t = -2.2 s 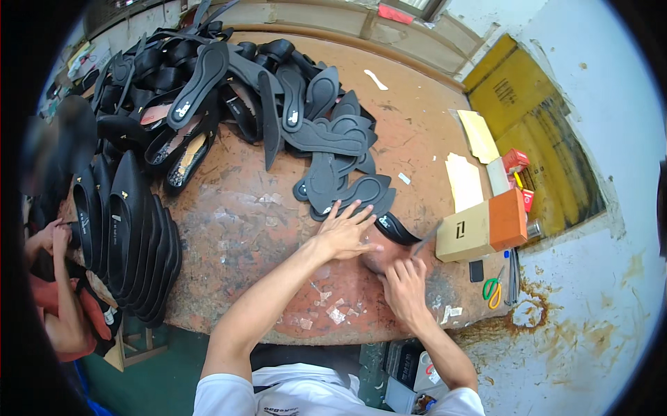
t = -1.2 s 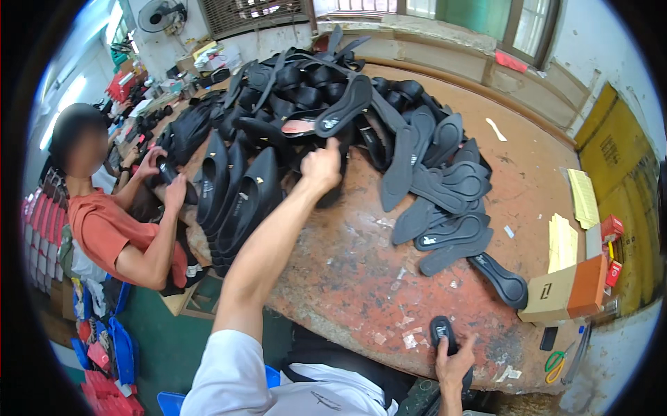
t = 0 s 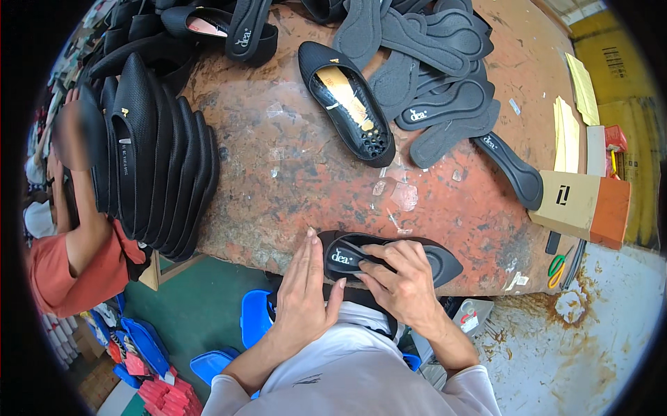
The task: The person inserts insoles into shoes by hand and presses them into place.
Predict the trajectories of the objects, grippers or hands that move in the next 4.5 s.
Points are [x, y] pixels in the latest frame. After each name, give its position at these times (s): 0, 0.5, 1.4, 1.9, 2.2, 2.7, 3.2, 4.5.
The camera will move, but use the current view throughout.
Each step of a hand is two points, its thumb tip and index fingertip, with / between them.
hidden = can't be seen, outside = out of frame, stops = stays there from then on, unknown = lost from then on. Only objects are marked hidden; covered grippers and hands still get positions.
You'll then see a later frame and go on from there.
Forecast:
black pointed flat shoe: [388, 260] [387, 258] [390, 257] [427, 214] [427, 211] [429, 200] [235, 163] [239, 169]
black pointed flat shoe: [346, 104] [346, 104] [346, 104] [346, 104] [346, 104] [346, 104] [346, 104] [391, 249]
black insole with white logo: [377, 260] [377, 258] [386, 256] [423, 235] [423, 225] [336, 201] [237, 176] [236, 182]
black insole with white logo: [511, 168] [511, 168] [511, 168] [511, 168] [511, 168] [511, 168] [490, 160] [381, 251]
left hand: [340, 283]/[314, 237] [345, 283]/[329, 252] [352, 281]/[334, 255] [409, 293]/[415, 261] [409, 291]/[411, 259] [409, 294]/[401, 269] [274, 231]/[245, 192] [343, 274]/[320, 238]
right hand: [366, 278]/[366, 265] [360, 276]/[360, 263] [396, 264]/[420, 245] [373, 290]/[414, 237] [373, 264]/[424, 217] [376, 218]/[421, 200] [492, 180]/[512, 171] [381, 273]/[379, 263]

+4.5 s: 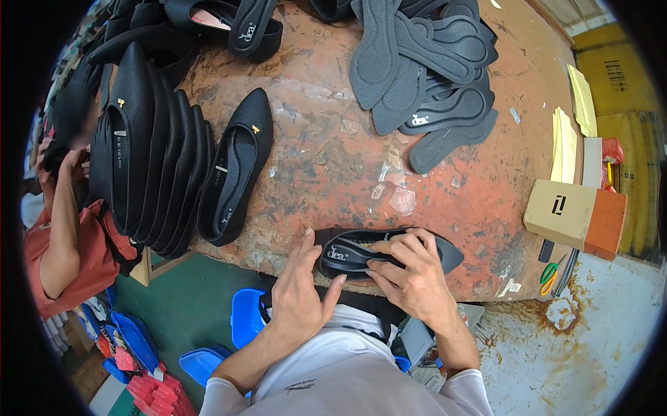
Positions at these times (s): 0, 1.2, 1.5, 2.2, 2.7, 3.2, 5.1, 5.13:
black pointed flat shoe: [388, 254] [423, 211] [421, 206] [422, 202] [425, 199] [430, 196] [222, 162] [222, 162]
black insole with white logo: [377, 255] [414, 241] [417, 219] [418, 212] [422, 207] hidden [220, 177] [220, 177]
black insole with white logo: [253, 19] [253, 19] [253, 19] [253, 19] [253, 19] [253, 19] [488, 271] [484, 270]
left hand: [338, 277]/[317, 241] [399, 297]/[402, 270] [406, 285]/[406, 258] [409, 279]/[408, 250] [423, 278]/[419, 247] [418, 284]/[405, 260] [298, 29]/[285, 22] [294, 31]/[280, 23]
right hand: [377, 277]/[375, 267] [390, 258]/[414, 222] [356, 268]/[415, 221] [363, 241]/[424, 199] [369, 220]/[425, 183] [379, 227]/[421, 196] [488, 250]/[505, 236] [480, 249]/[496, 241]

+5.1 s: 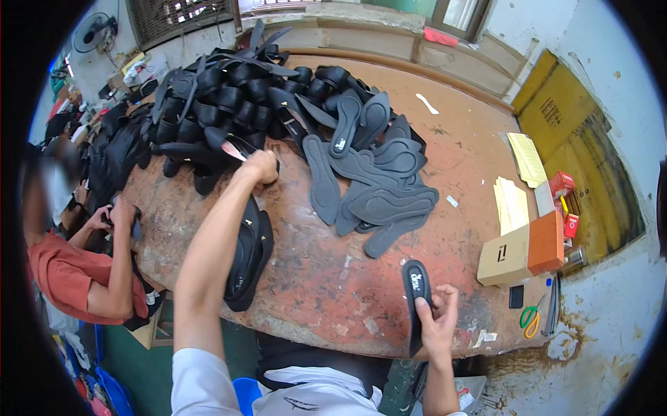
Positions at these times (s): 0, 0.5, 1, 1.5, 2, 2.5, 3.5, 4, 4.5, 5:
black pointed flat shoe: [238, 152] [355, 313] [360, 315] [358, 316] [358, 317] [371, 320] [387, 283] [344, 286] [238, 233] [236, 237]
black pointed flat shoe: [190, 153] [190, 153] [190, 153] [190, 153] [190, 153] [190, 153] [190, 153] [190, 153] [190, 153] [248, 150]
black insole with white logo: [418, 305] [430, 312] [356, 319] [353, 319] [356, 322] [360, 332] [385, 289] [344, 295] [237, 240] [235, 248]
black insole with white logo: [322, 180] [322, 180] [322, 180] [322, 180] [322, 180] [322, 180] [322, 180] [322, 180] [317, 181] [302, 184]
left hand: [287, 167]/[278, 160] [318, 328]/[330, 306] [327, 338]/[312, 305] [328, 339]/[318, 317] [328, 340]/[319, 321] [335, 359]/[332, 345] [384, 351]/[382, 335] [344, 345]/[335, 333] [250, 280]/[239, 266] [237, 113]/[240, 111]
right hand: [425, 300]/[438, 291] [416, 332]/[438, 320] [350, 337]/[350, 327] [344, 335]/[343, 325] [368, 330]/[394, 318] [377, 321]/[390, 303] [347, 305]/[389, 276] [361, 289]/[364, 265] [331, 218]/[335, 197] [328, 212]/[329, 192]

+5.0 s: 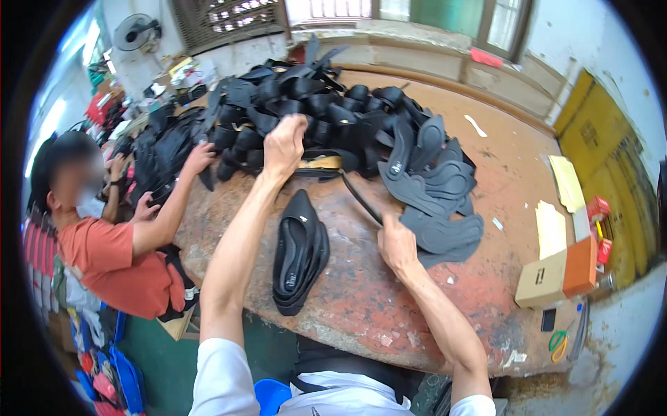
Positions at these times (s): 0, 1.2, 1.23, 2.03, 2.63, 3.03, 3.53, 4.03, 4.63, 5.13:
black pointed flat shoe: [313, 163] [407, 320] [407, 320] [397, 325] [409, 326] [426, 298] [427, 295] [431, 293] [279, 235] [279, 242]
black insole with white logo: [363, 200] [418, 337] [413, 334] [390, 328] [397, 334] [423, 304] [424, 301] [359, 280] [277, 246] [276, 257]
left hand: [302, 127]/[304, 124] [365, 334]/[354, 304] [364, 336]/[353, 306] [366, 344]/[358, 324] [378, 359]/[374, 341] [419, 360]/[424, 340] [418, 366]/[412, 350] [420, 366]/[410, 345] [294, 278]/[286, 275] [279, 302]/[267, 290]
right hand: [383, 228]/[385, 208] [418, 357]/[423, 344] [414, 354]/[419, 342] [380, 343]/[390, 329] [411, 325]/[425, 313] [387, 336]/[423, 306] [388, 308]/[426, 284] [393, 304]/[422, 295] outside/[281, 404] [277, 339]/[301, 299]

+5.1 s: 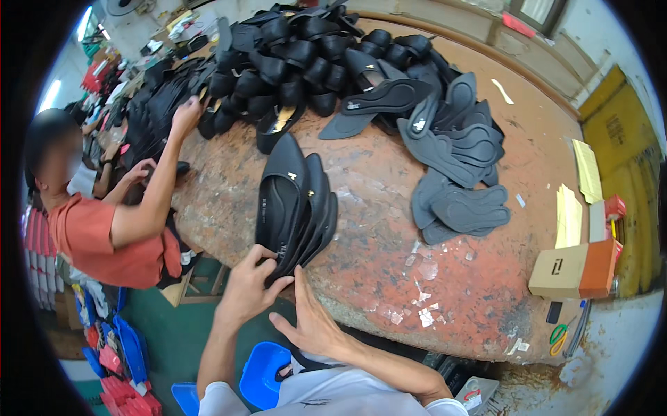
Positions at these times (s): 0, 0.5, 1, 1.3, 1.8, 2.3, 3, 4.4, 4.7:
black pointed flat shoe: [279, 123] [282, 120] [344, 148] [430, 298] [430, 304] [421, 304] [418, 308] [452, 272] [378, 221]
black insole with white logo: [471, 211] [476, 208] [494, 297] [493, 304] [424, 309] [413, 306] [411, 310] hidden [372, 241]
left hand: [280, 274]/[267, 260] [271, 141]/[261, 128] [284, 222]/[262, 214] [369, 315]/[369, 307] [380, 320]/[374, 290] [380, 321]/[376, 298] [384, 320]/[378, 300] [432, 346]/[429, 323] [361, 317]/[345, 308]
right hand: [278, 315]/[306, 269] [449, 216]/[470, 203] [512, 293]/[533, 286] [477, 314]/[495, 299] [417, 326]/[420, 313] [397, 319]/[400, 308] [424, 315]/[446, 302] [426, 273]/[452, 272] [429, 307]/[445, 276]

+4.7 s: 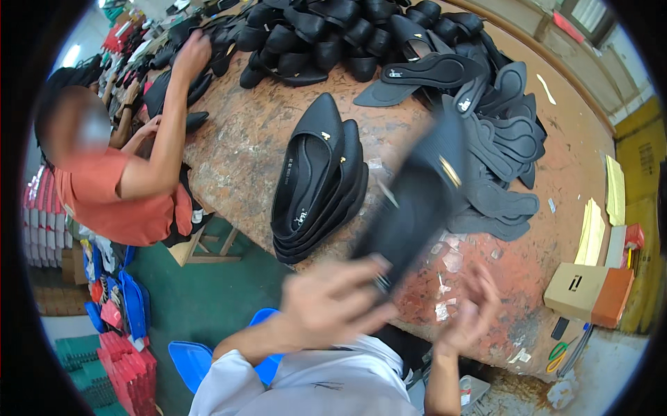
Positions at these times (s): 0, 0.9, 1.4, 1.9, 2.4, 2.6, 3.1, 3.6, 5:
black pointed flat shoe: [349, 208] [403, 243] [432, 262] [406, 260] hidden hidden hidden hidden hidden
black pointed flat shoe: [341, 200] [388, 231] [413, 248] [390, 250] hidden hidden hidden hidden hidden
black pointed flat shoe: [332, 187] [371, 219] [392, 236] [374, 240] hidden hidden hidden hidden hidden
black pointed flat shoe: [308, 168] [350, 205] [375, 226] [356, 232] hidden hidden hidden hidden hidden
black pointed flat shoe: [415, 203] [357, 180] [346, 209] [342, 216] [317, 153] [284, 142] [270, 153] stops
black insole with white logo: [404, 224] hidden hidden hidden [311, 167] [298, 167] [262, 167] stops
black insole with white logo: [430, 72] [430, 72] [430, 72] [430, 72] [430, 72] [430, 72] [426, 76] [438, 206] [467, 300]
gray pointed insole: [388, 94] [388, 94] [388, 94] [388, 94] [388, 94] [388, 94] [388, 94] [415, 161] [415, 184]
left hand: [379, 306]/[364, 294] [280, 211]/[276, 202] [332, 242]/[324, 213] [322, 231]/[313, 218] [296, 231]/[279, 215] [278, 223]/[259, 208] [327, 251]/[307, 218] [392, 174]/[401, 132] [430, 107]/[438, 99]
right hand: [451, 304]/[472, 273] [307, 249]/[324, 230] [356, 273]/[362, 256] [334, 273]/[339, 255] [253, 224]/[261, 219] [231, 216]/[236, 211] [446, 75]/[475, 55] [456, 231]/[449, 228] [456, 317]/[480, 302]

